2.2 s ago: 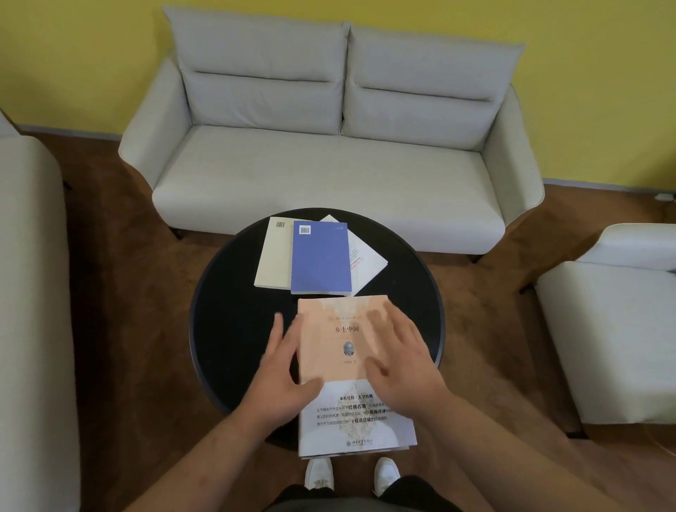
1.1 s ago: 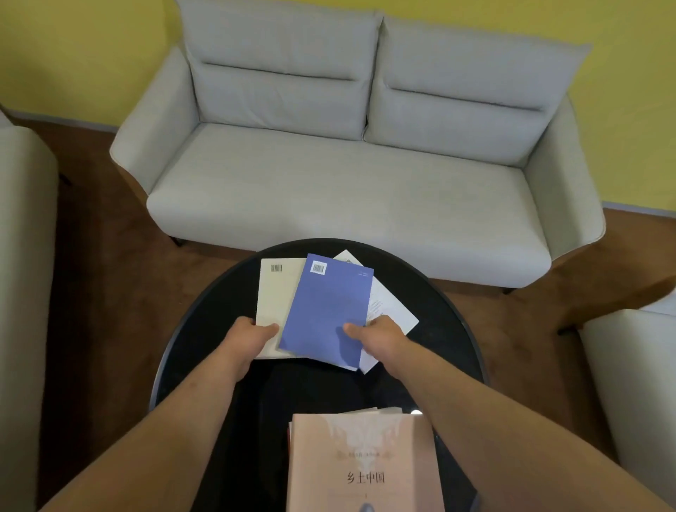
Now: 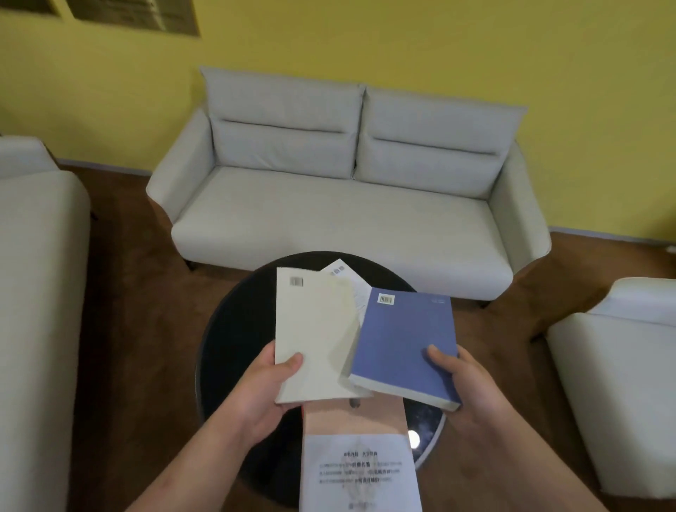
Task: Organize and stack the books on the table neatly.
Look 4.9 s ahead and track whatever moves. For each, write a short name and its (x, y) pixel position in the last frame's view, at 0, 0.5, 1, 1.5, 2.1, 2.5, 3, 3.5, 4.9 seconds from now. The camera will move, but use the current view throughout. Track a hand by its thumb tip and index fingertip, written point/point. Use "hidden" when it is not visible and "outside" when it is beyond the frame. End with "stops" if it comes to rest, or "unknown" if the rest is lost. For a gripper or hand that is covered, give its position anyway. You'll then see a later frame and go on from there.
blue book: (406, 346) (424, 405) (441, 408) (464, 419) (438, 403) (387, 417) (372, 444) (365, 439) (380, 392)
cream book: (317, 336) (316, 427) (322, 447) (424, 506) outside outside outside hidden hidden
white book with red title: (352, 283) (352, 283) (352, 283) (352, 283) (352, 283) (352, 283) (352, 283) (352, 283) (346, 299)
left hand: (302, 356)/(304, 338) (283, 416)/(285, 402) (273, 421)/(269, 383) (298, 424)/(314, 389) (328, 374)/(346, 384) (355, 415)/(334, 365) (329, 417)/(330, 395) (340, 412)/(335, 396) (387, 363)/(362, 344)
right hand: (421, 349)/(422, 343) (440, 405)/(442, 391) (456, 401)/(461, 389) (475, 412)/(476, 396) (477, 433)/(448, 386) (431, 396)/(431, 345) (387, 430)/(386, 400) (378, 417)/(385, 395) (363, 318)/(388, 300)

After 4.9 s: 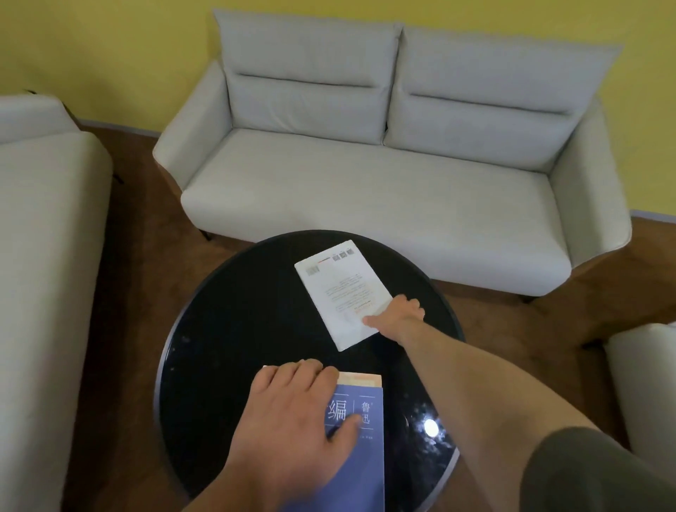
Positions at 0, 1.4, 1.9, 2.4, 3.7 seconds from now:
white book with red title: (343, 293) outside outside outside outside
stack of books with peach-covered book: (361, 380) (361, 380) (361, 380) (361, 380) (284, 419)
left hand: (361, 416)/(341, 369) (332, 504)/(341, 437) (271, 494)/(245, 433) (252, 476)/(256, 425) (304, 495)/(313, 470)
right hand: (364, 319)/(400, 297) outside outside (366, 498)/(373, 451) (392, 481)/(362, 465)

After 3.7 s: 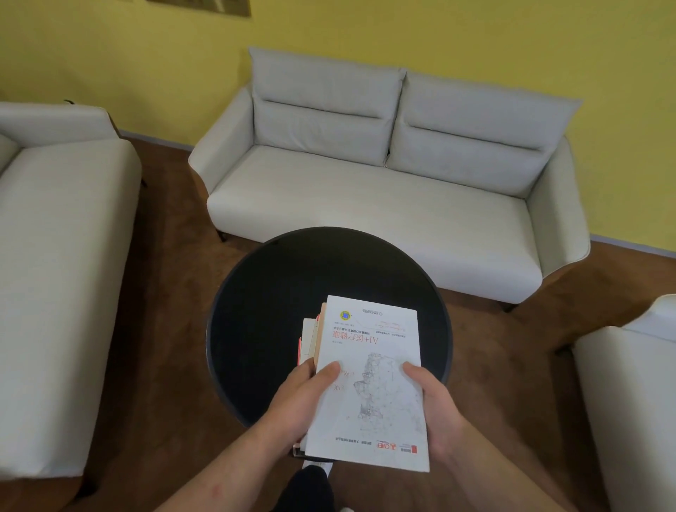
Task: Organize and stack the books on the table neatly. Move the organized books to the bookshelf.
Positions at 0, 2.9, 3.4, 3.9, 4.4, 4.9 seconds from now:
right hand: (393, 367)/(371, 370) outside unknown

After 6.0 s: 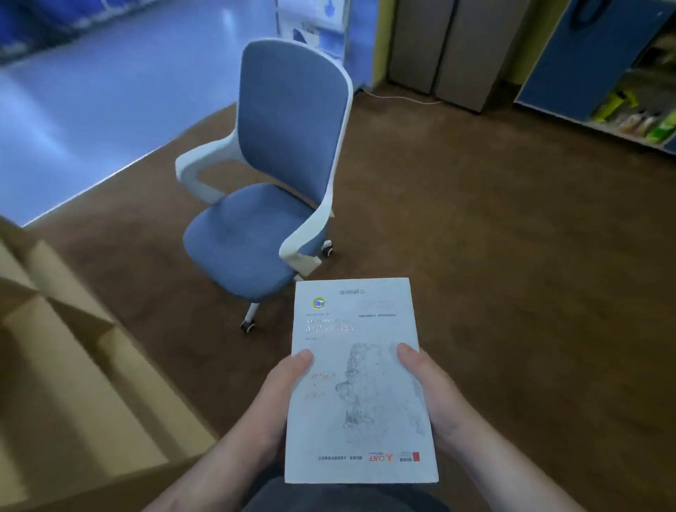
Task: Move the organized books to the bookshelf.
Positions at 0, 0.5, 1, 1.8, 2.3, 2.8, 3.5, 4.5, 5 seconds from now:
white book with red title: (358, 377) (233, 311) (75, 277) hidden hidden outside outside outside outside
left hand: (316, 356)/(339, 356) (185, 307)/(214, 305) outside/(41, 287) unknown
right hand: (389, 345)/(374, 340) (241, 267)/(232, 278) (58, 232)/(59, 252) unknown

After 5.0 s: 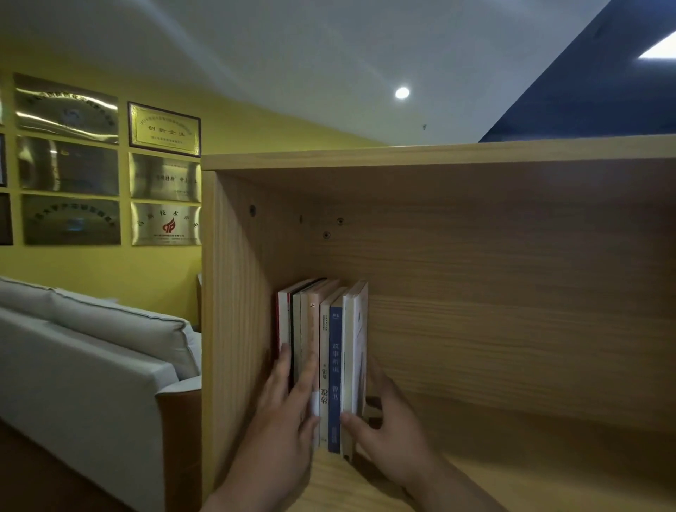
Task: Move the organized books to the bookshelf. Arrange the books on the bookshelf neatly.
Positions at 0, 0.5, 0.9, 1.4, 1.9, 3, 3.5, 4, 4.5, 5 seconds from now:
white book with red title: (354, 369) (347, 361) (349, 355) (348, 354) (348, 353) (344, 385) (344, 385) (344, 385) (344, 385) hidden
stack of books with peach-covered book: (306, 354) (304, 344) (307, 342) (306, 338) (305, 340) (302, 353) (302, 353) (302, 353) hidden hidden
left hand: (321, 410)/(309, 350) (320, 401)/(310, 344) (324, 397)/(301, 339) (330, 408)/(302, 341) (326, 410)/(306, 348) outside outside outside unknown
right hand: (336, 416)/(364, 346) (335, 410)/(360, 342) (334, 405)/(357, 345) (335, 407)/(358, 346) (334, 405)/(358, 347) outside outside outside outside outside

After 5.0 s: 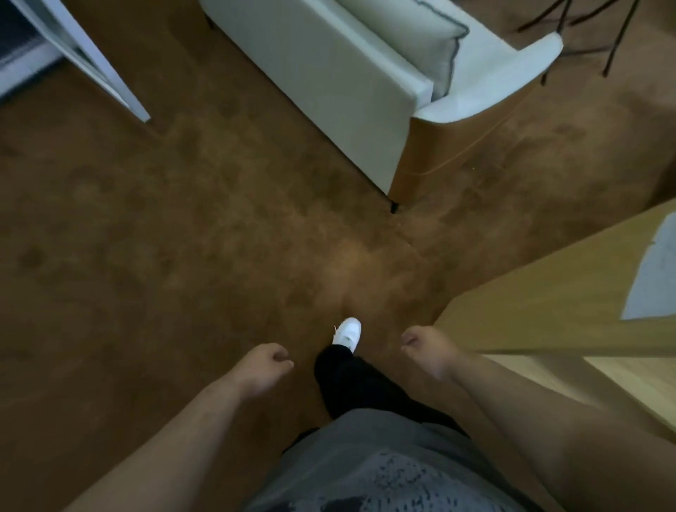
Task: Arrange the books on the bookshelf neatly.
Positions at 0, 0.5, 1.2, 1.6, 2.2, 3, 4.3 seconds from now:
left hand: (290, 364)/(285, 358) (285, 228)/(283, 227) (409, 110)/(411, 114) (492, 86)/(487, 94) (582, 41)/(573, 51) outside outside
right hand: (405, 346)/(402, 344) (424, 270)/(421, 273) (491, 181)/(491, 187) (555, 160)/(550, 168) (653, 114)/(644, 121) outside outside

